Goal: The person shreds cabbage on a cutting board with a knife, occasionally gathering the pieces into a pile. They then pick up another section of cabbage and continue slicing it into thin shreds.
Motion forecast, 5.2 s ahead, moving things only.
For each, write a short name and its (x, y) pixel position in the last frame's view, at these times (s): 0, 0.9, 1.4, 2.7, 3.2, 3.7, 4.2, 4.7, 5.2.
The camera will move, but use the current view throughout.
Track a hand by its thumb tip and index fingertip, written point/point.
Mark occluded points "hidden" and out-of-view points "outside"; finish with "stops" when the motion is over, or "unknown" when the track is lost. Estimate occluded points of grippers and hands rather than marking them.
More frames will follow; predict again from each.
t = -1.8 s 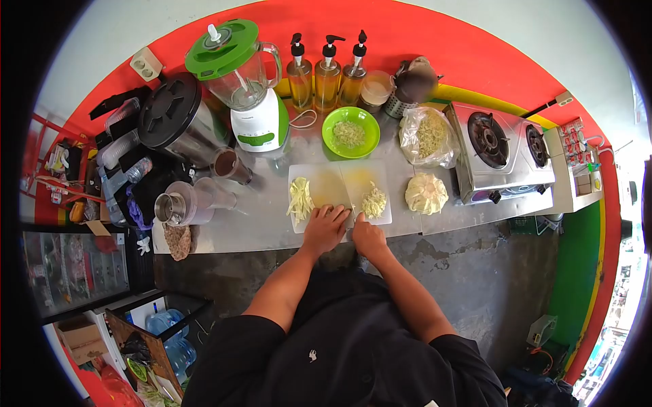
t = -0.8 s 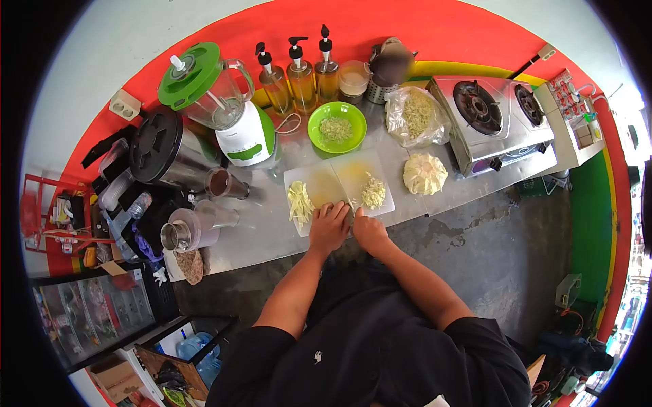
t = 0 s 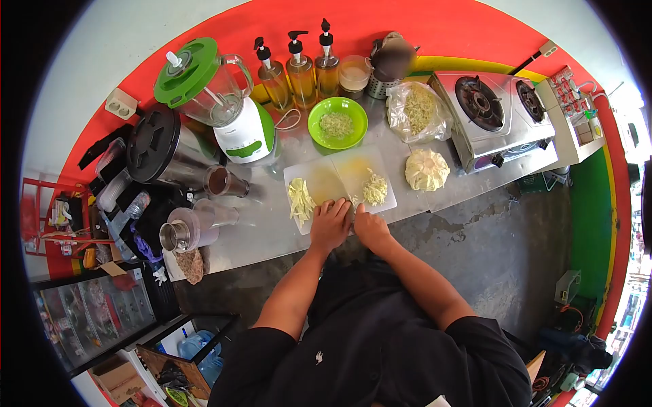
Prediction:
kitchen knife: (345, 188) (346, 188) (344, 192) (341, 187) (360, 184) (343, 193) stops
right hand: (358, 217)/(364, 212) (359, 217)/(364, 210) (356, 218)/(362, 213) (356, 218)/(359, 210) (374, 215)/(377, 206) (359, 222)/(364, 213) stops

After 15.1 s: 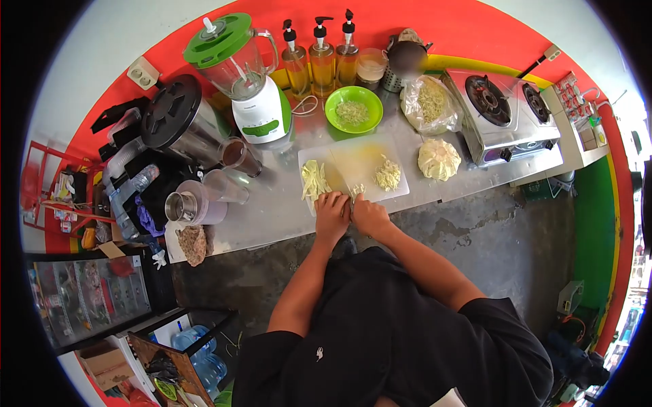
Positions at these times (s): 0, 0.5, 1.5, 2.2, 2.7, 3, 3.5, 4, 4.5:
kitchen knife: (344, 182) (343, 180) (343, 182) (343, 183) (342, 187) (347, 188) (368, 176) (351, 181) (350, 183)
right hand: (357, 214)/(364, 204) (355, 213)/(364, 203) (357, 216)/(364, 206) (358, 217)/(365, 208) (356, 215)/(363, 208) (366, 220)/(371, 210) (379, 207)/(388, 201) (365, 216)/(372, 209) (367, 215)/(371, 205)

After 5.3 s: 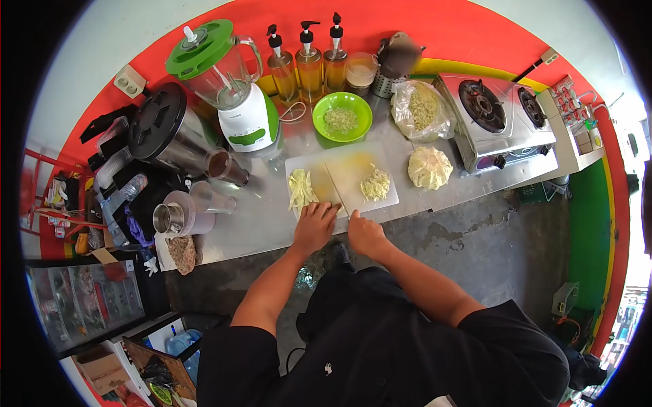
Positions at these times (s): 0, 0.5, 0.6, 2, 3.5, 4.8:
left hand: (334, 216)/(339, 202) (334, 216)/(335, 207) (334, 215)/(335, 208) (333, 216)/(333, 211) stops

